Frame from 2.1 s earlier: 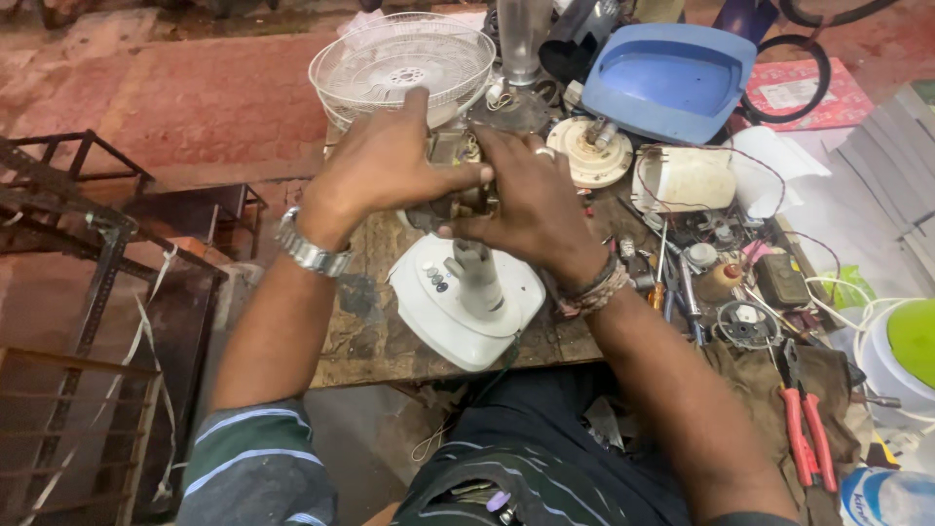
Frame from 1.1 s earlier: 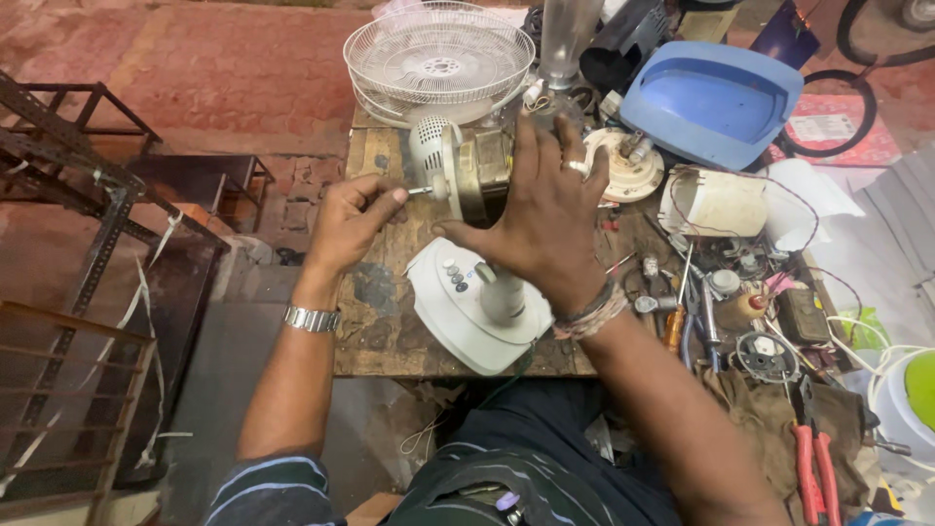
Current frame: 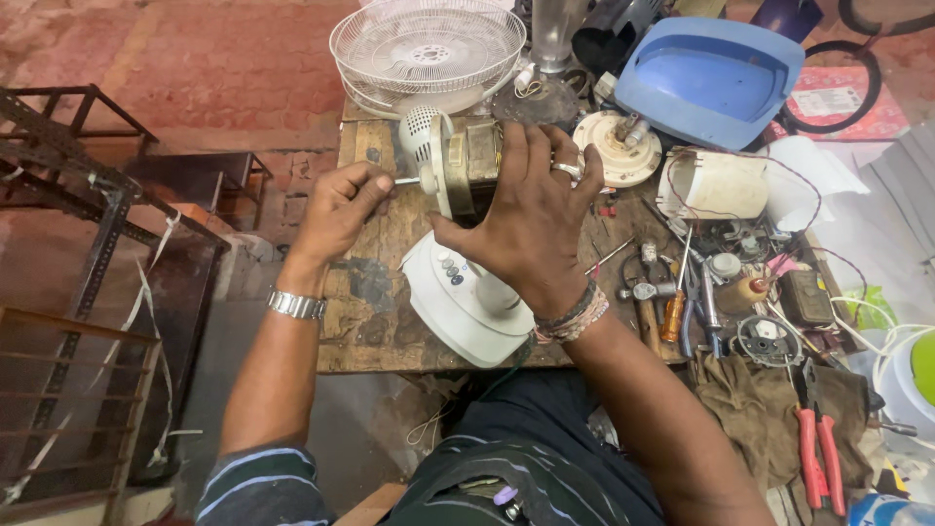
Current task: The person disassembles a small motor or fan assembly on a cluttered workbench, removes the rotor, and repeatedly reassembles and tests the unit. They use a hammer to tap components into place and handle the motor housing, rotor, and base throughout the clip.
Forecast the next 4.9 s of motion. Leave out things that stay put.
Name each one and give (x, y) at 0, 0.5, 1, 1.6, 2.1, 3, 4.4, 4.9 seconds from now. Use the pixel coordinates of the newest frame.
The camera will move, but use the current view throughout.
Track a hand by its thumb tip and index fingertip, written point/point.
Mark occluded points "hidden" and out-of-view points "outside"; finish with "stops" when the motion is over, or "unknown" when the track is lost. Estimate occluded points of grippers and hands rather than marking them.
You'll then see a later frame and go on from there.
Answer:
brass-colored motor end cover with gearbox: hidden hidden hidden (516, 168) (527, 177) (543, 182) stops
left hand: (388, 180)/(393, 194) (384, 168)/(386, 204) (384, 163)/(388, 208) (482, 212)/(476, 82) (469, 203)/(515, 114) (483, 205)/(521, 124) (394, 141)/(414, 150) (398, 134)/(414, 148)
right hand: (434, 222)/(513, 124) (435, 224)/(517, 122) (434, 224)/(516, 125) (486, 239)/(530, 108) (526, 226)/(549, 136) (547, 225)/(563, 154) (540, 232)/(566, 158) (547, 231)/(570, 160)

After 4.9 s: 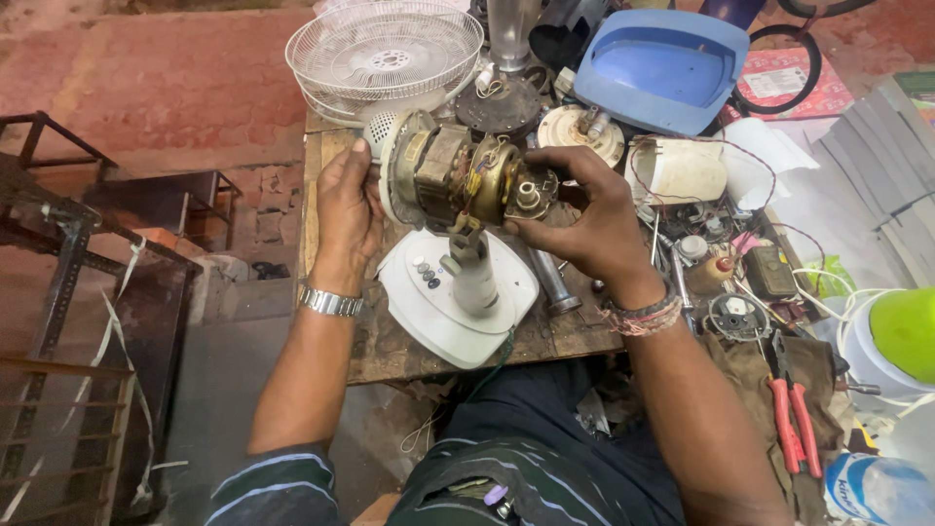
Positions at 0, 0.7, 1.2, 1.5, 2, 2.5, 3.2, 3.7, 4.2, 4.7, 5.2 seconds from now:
fan motor body with shaft: (428, 172) (432, 177) (415, 176) (423, 174) (433, 179) (443, 177) (444, 175) (453, 178) (454, 186) (457, 194) (464, 188)
brass-colored motor end cover with gearbox: (510, 184) (508, 194) (482, 192) (493, 188) (511, 189) (506, 172) (509, 180) (515, 180) (512, 184) (522, 191) (524, 183)
left hand: (357, 143)/(375, 156) (368, 152)/(391, 146) (368, 147)/(396, 141) (363, 143)/(390, 135) (360, 144)/(376, 145) (450, 213)/(453, 116) (446, 222)/(459, 144) (456, 230)/(489, 114) (444, 230)/(488, 108) (450, 230)/(494, 151) (448, 233)/(497, 145)
right hand: (512, 229)/(528, 157) (485, 255)/(504, 138) (464, 236)/(474, 145) (472, 238)/(488, 145) (507, 247)/(531, 142) (517, 195)/(535, 121) (502, 224)/(524, 133) (508, 229)/(526, 134) (510, 233)/(538, 151) (538, 232)/(543, 157) (497, 262)/(493, 262)

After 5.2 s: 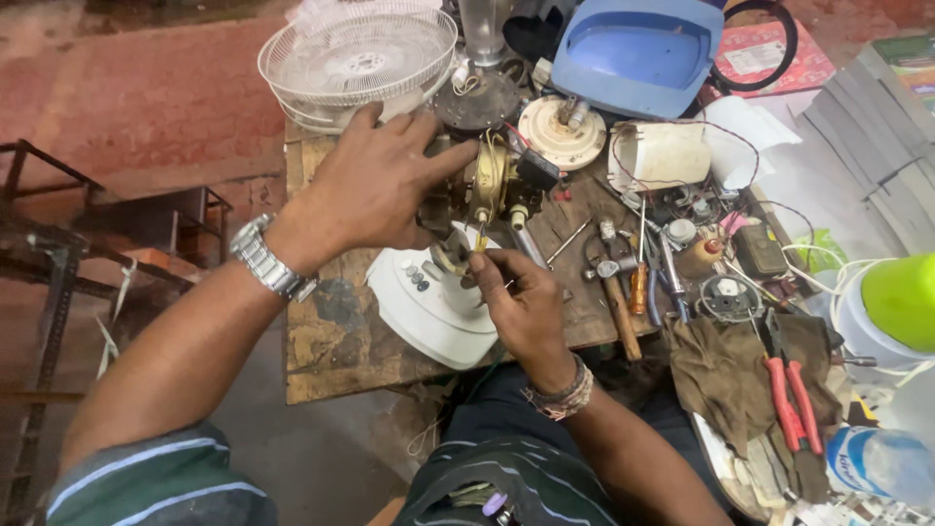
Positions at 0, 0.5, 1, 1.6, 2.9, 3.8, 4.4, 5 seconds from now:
fan motor body with shaft: (438, 190) (442, 186) (438, 191) (431, 184) (406, 192) (399, 199) (425, 183) (423, 180)
brass-colored motor end cover with gearbox: (501, 180) (504, 176) (502, 174) (496, 249) (463, 267) stops
small metal parts tin: (760, 251) (760, 251) (760, 251) (760, 251) (780, 241) (773, 236) (745, 228) (745, 228)
small washer: hidden hidden hidden hidden hidden hidden (505, 221) (471, 215)
left hand: (426, 237)/(468, 144) (446, 233)/(470, 182) (429, 244)/(464, 149) (434, 239)/(458, 140) (389, 206)/(417, 154) (379, 214)/(408, 157) (427, 197)/(443, 149) (418, 199)/(439, 143)
right hand: (477, 263)/(475, 262) (474, 237)/(465, 265) (488, 202)/(469, 127) (499, 303)/(534, 219) (806, 228)/(826, 209) (759, 244)/(761, 241) (515, 230)/(515, 212) (478, 227)/(480, 206)

